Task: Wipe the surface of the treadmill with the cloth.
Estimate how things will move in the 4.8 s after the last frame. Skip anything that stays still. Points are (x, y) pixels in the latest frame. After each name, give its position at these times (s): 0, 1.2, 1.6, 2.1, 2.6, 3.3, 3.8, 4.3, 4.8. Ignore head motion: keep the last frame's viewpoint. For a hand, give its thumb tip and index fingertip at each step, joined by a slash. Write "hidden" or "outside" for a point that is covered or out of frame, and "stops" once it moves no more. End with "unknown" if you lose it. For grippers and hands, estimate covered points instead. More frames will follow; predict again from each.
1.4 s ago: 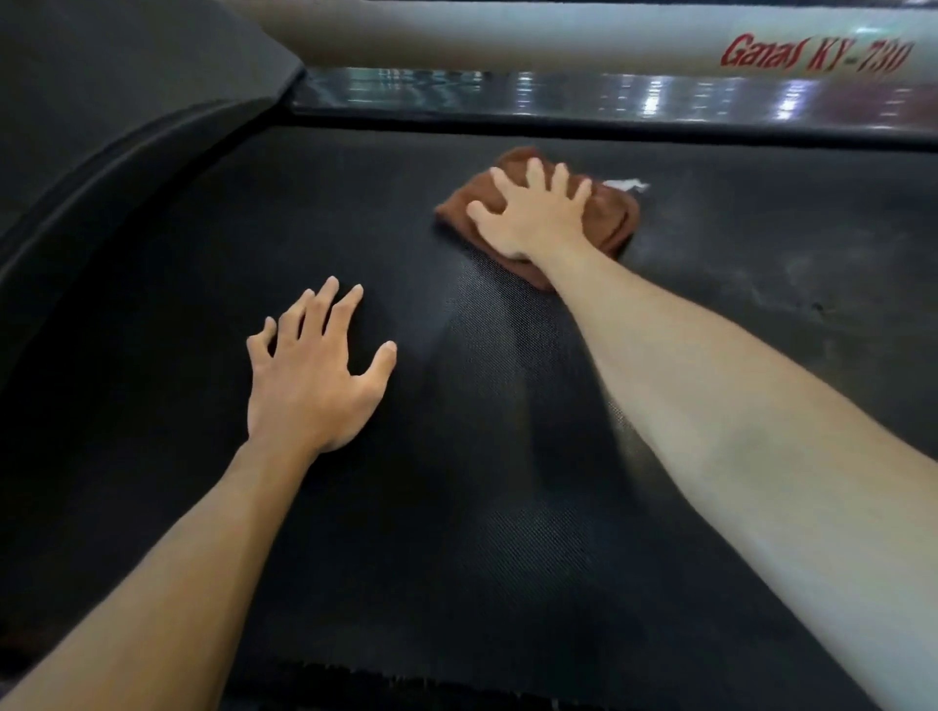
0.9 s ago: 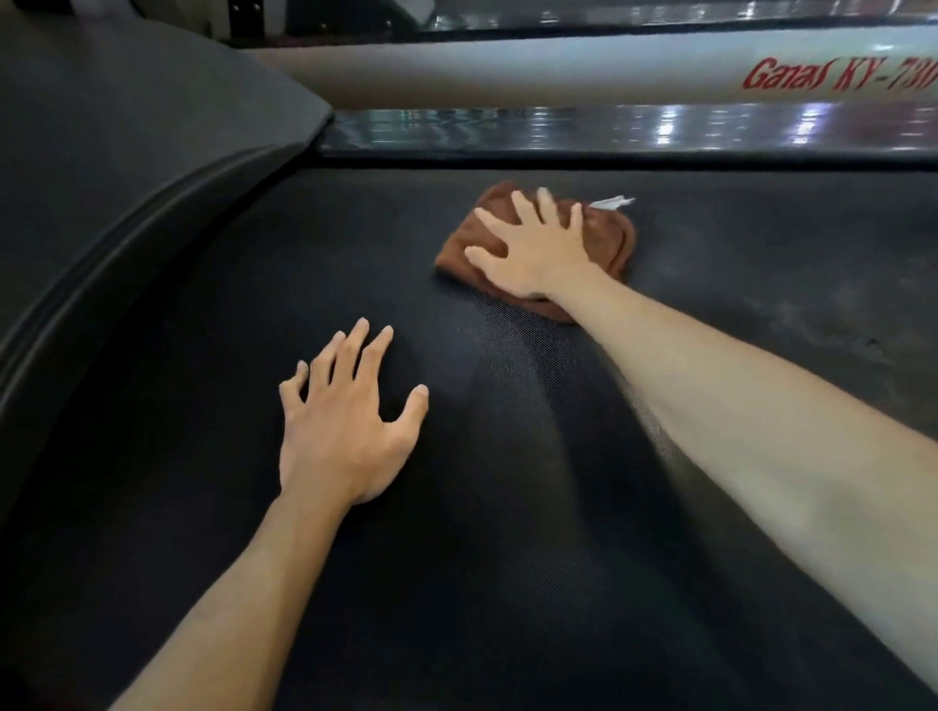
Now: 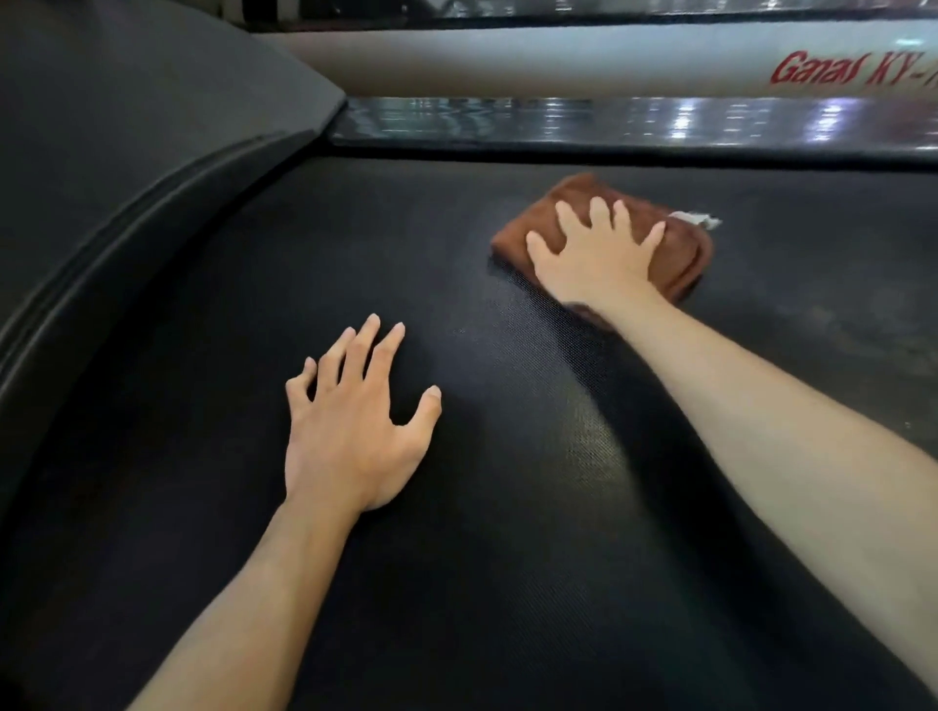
brown folded cloth: (604, 248) (579, 257) (590, 293) (508, 272) (507, 273) (417, 198) (493, 198) (319, 203) (411, 196)
left hand: (432, 383)/(394, 318) (429, 384)/(394, 319) (431, 383)/(395, 318) (430, 386)/(369, 310) (523, 281)/(499, 231) (452, 195)/(430, 172) (540, 201)/(520, 164) (362, 198)/(327, 173) (457, 199)/(435, 168)
right hand: (536, 237)/(568, 206) (505, 256)/(527, 220) (514, 302)/(530, 254) (528, 233)/(528, 209) (615, 257)/(611, 227) stops

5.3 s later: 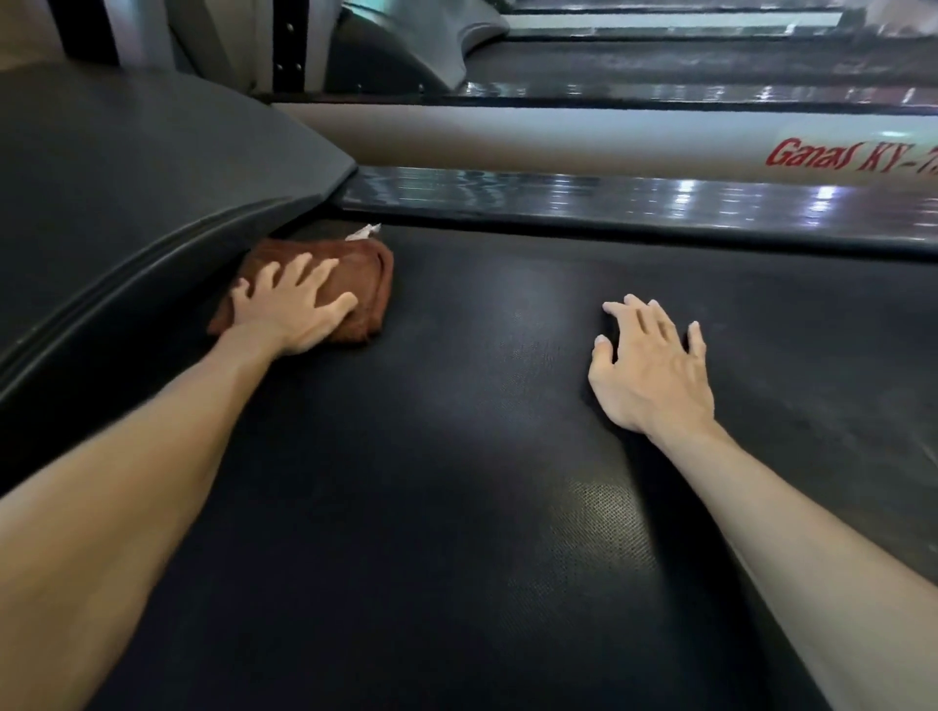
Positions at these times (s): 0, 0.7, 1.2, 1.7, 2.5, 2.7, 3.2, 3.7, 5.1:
brown folded cloth: (303, 290) (403, 486) (422, 472) (858, 555) outside outside outside outside outside
left hand: (350, 295)/(329, 262) (476, 513)/(444, 408) (373, 480)/(373, 411) (827, 566)/(791, 470) (656, 539)/(656, 462) (655, 539)/(656, 462) (639, 526)/(657, 461) (624, 521)/(655, 459) (623, 518)/(651, 458)
right hand: (606, 338)/(613, 304) (607, 339)/(611, 309) (448, 463)/(460, 398) outside/(913, 481) (849, 529)/outside outside/(878, 566) outside/(794, 688) outside/(760, 681) (876, 671)/outside

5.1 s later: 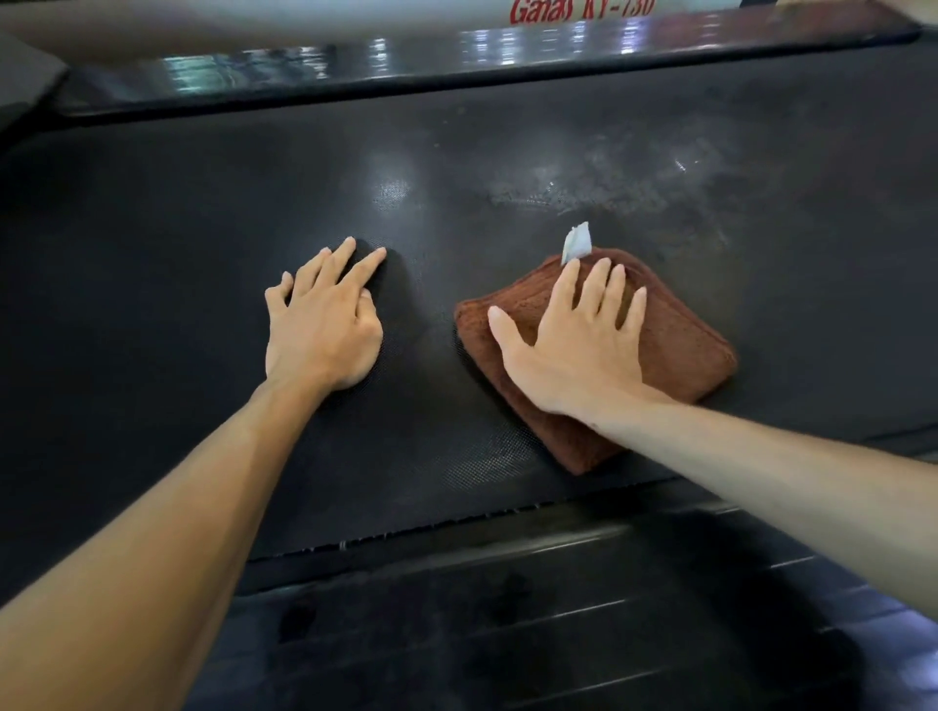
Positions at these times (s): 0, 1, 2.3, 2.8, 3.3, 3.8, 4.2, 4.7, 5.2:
brown folded cloth: (594, 356) (543, 274) (544, 229) (506, 175) (462, 140) (438, 145) (441, 139) (442, 171) (479, 210)
left hand: (357, 288)/(374, 245) (359, 290)/(375, 243) (357, 229)/(333, 188) (338, 212)/(304, 175) stops
right hand: (497, 310)/(582, 264) (472, 258)/(502, 203) (475, 208)/(521, 166) (442, 154)/(493, 122) (399, 134)/(426, 94) (385, 147)/(389, 103) (381, 134)/(395, 93) (387, 171)/(389, 125) (412, 202)/(423, 154)

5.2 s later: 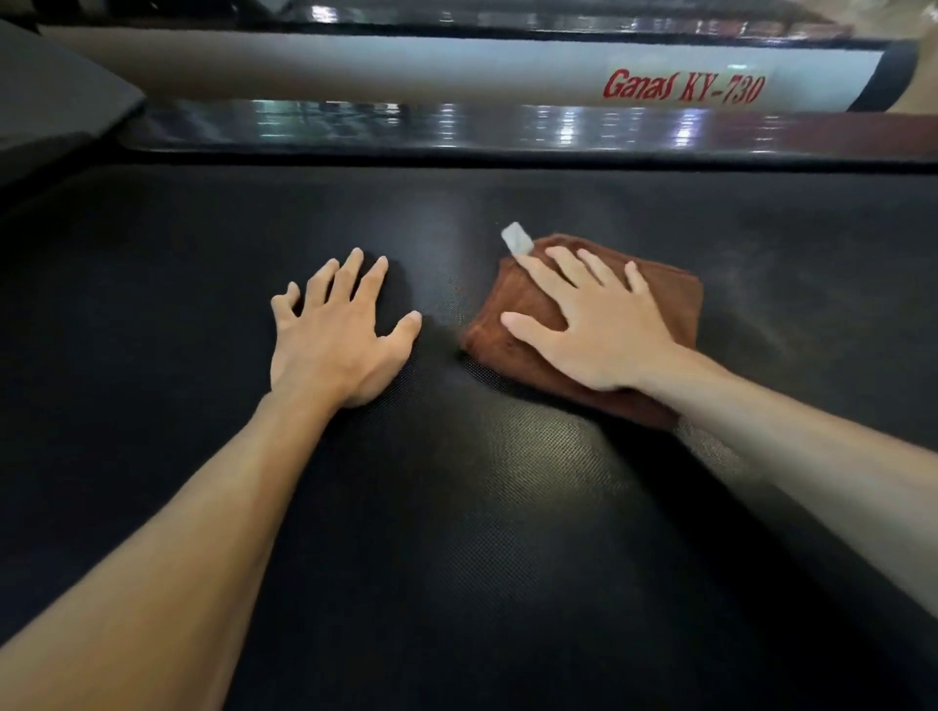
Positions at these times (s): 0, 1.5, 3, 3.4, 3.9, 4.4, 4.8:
brown folded cloth: (586, 328) (563, 348) outside (937, 633) outside outside (929, 549)
left hand: (410, 308)/(378, 254) (261, 459)/(230, 385) (685, 549)/(641, 414) (692, 561)/(640, 415) (691, 554)/(643, 415) stops
right hand: (508, 311)/(523, 248) (475, 337)/(492, 272) (837, 656)/(792, 499) (820, 627)/(775, 478) (850, 657)/(808, 501) (868, 596)/(825, 460) (832, 534)/(792, 418)

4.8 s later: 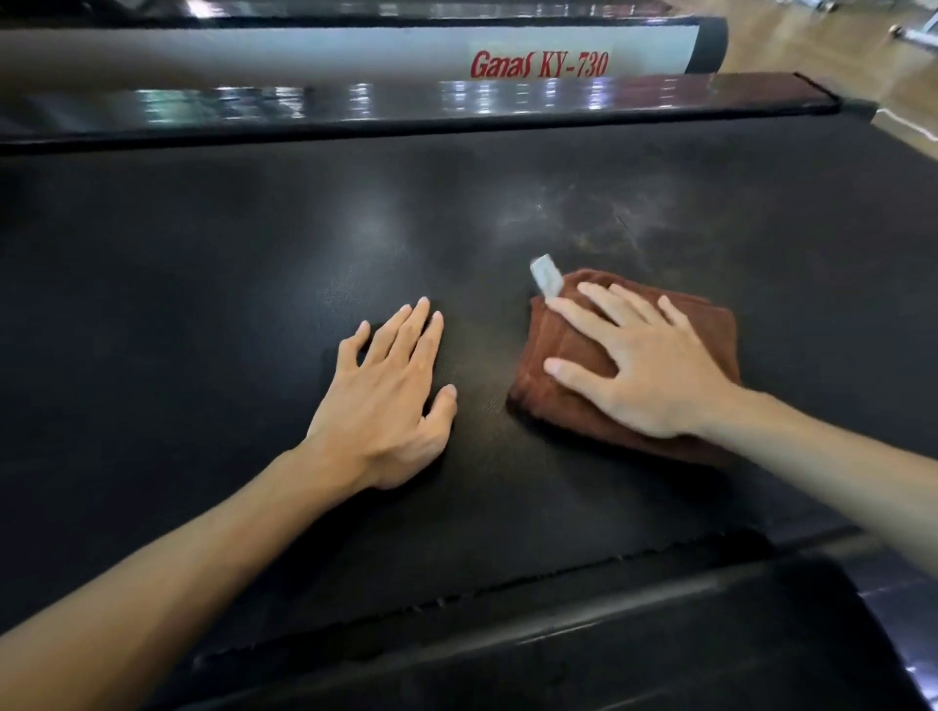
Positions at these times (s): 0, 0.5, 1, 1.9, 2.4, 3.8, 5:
brown folded cloth: (627, 364) (598, 301) (542, 283) (560, 273) (557, 218) (474, 193) (438, 263)
left hand: (452, 381)/(436, 306) (453, 385)/(437, 309) (419, 284)/(390, 235) (412, 266)/(374, 217) (415, 266)/(376, 216) (417, 264)/(377, 217) (234, 344)/(200, 292)
right hand: (556, 360)/(553, 296) (524, 289)/(538, 244) (473, 277)/(485, 232) (499, 260)/(513, 219) (494, 190)/(528, 168) (423, 190)/(428, 158) (349, 266)/(379, 221)

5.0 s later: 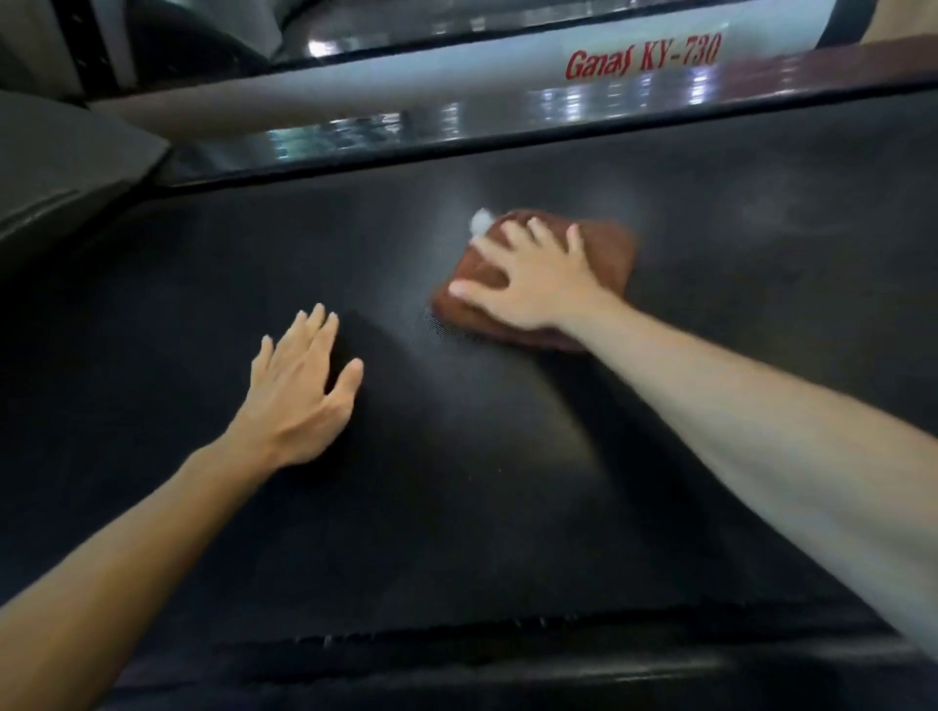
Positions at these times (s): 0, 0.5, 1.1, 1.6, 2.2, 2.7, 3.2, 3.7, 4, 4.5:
brown folded cloth: (536, 279) (489, 412) (742, 372) (918, 392) (921, 433) (911, 292) outside outside outside outside
left hand: (355, 357)/(327, 310) (328, 401)/(308, 335) (506, 384)/(481, 320) (695, 403)/(656, 321) (709, 407)/(658, 320) (834, 333)/(754, 265) (872, 336)/(801, 277) (862, 358)/(802, 301) (876, 368)/(808, 304) (779, 382)/(731, 316)
right hand: (453, 285)/(480, 239) (400, 452)/(394, 364) (659, 373)/(652, 304) (812, 359)/(826, 303) (813, 394)/(827, 329) (844, 286)/(815, 241) (897, 267)/(855, 222) outside outside/(928, 299) (914, 368)/(854, 291)

